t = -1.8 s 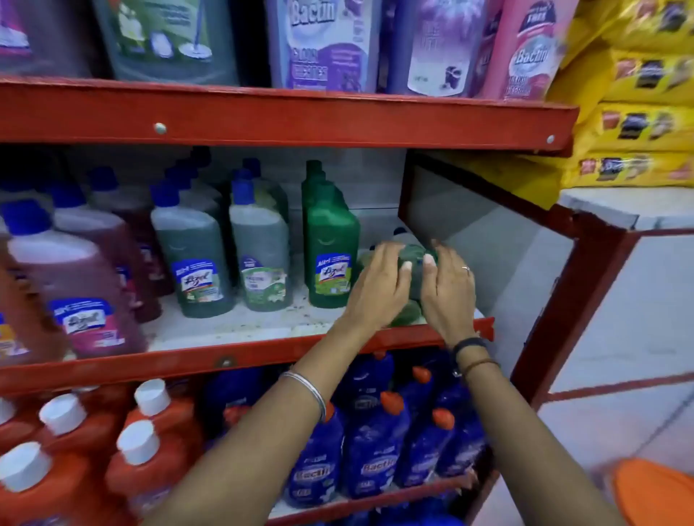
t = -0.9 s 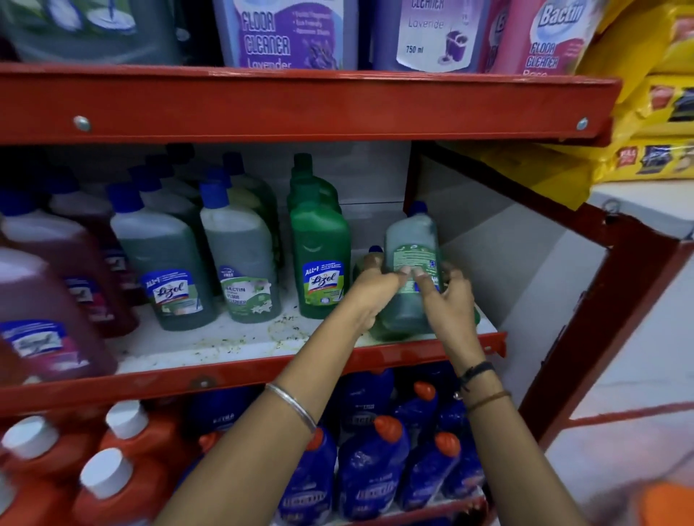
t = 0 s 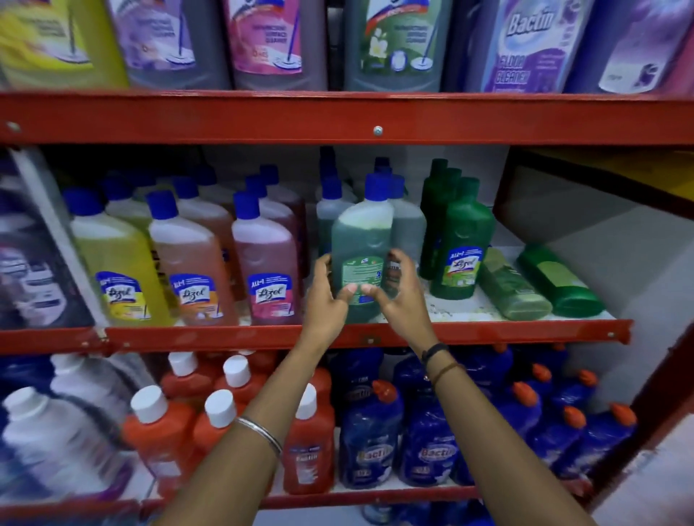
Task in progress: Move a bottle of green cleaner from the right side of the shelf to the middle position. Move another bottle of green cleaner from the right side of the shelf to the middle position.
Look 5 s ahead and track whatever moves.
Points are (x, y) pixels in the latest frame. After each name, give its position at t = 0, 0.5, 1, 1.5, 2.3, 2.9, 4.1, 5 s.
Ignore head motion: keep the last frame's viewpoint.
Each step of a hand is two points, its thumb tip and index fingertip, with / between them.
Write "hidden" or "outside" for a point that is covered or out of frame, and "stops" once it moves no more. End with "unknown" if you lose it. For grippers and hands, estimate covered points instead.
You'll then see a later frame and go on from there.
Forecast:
teal-green Lizol bottle with blue cap: (362, 249) (360, 255) (362, 256) (350, 257) stops
light green Bactin bottle with blue cap: (510, 285) (510, 285) (510, 285) (510, 285) (510, 285) (506, 277) (413, 250) (429, 252)
left hand: (355, 286)/(339, 254) (347, 309)/(337, 273) (340, 316)/(337, 284) (342, 320)/(324, 276) (383, 300)/(382, 262) (512, 292)/(504, 283) (411, 304)/(391, 258) (415, 331)/(420, 282)
right hand: (363, 285)/(384, 250) (374, 288)/(374, 273) (378, 268)/(369, 275) (371, 282)/(359, 291) (414, 268)/(408, 262) (516, 277)/(521, 276) (415, 277)/(432, 254) (424, 271)/(423, 265)

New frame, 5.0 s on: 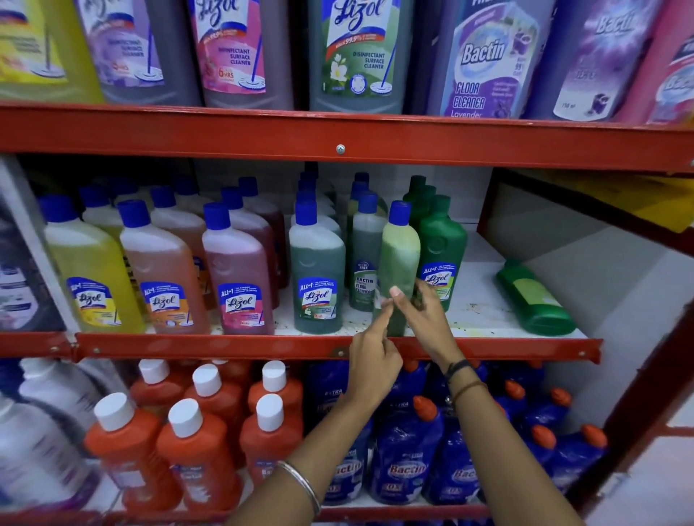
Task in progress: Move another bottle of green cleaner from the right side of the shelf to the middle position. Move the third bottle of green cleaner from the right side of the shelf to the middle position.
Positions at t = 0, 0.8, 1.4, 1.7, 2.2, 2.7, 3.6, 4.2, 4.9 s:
light green Bactin bottle with blue cap: (398, 267) (382, 267) stops
dark green Lizol bottle with green cap: (535, 299) (535, 299) (535, 299) (532, 296) (526, 265) (477, 279) (471, 272) (456, 273) (452, 272)
left hand: (382, 345)/(389, 297) (374, 333)/(357, 285) (511, 298)/(506, 286) (532, 302)/(514, 302) (523, 308)/(512, 284) (443, 325)/(443, 285) (451, 340)/(462, 308) (435, 327)/(422, 287) (435, 342)/(420, 287)
right hand: (392, 286)/(394, 279) (400, 292)/(400, 284) (538, 288)/(543, 283) (526, 293)/(535, 300) (524, 290)/(542, 273) (463, 317)/(490, 289) (464, 298)/(465, 285) (465, 291)/(459, 283) (476, 296)/(459, 291)

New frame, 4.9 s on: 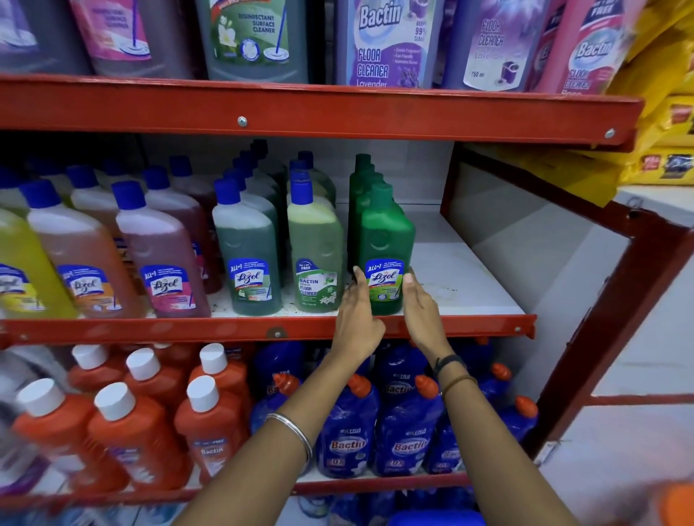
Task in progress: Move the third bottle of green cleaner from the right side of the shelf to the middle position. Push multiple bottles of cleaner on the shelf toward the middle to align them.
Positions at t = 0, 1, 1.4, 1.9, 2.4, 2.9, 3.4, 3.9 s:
left hand: (367, 322)/(354, 267) (296, 272)/(290, 263) (294, 277)/(287, 263) (264, 292)/(266, 276) (221, 277)/(221, 262) (209, 287)/(214, 270) (128, 290)/(120, 269) (135, 303)/(142, 284)
right hand: (407, 274)/(396, 271) (323, 280)/(340, 270) (337, 273)/(332, 270) (304, 301)/(312, 281) (253, 270)/(274, 268) (245, 273)/(249, 275) (174, 298)/(188, 283) (145, 286)/(181, 285)

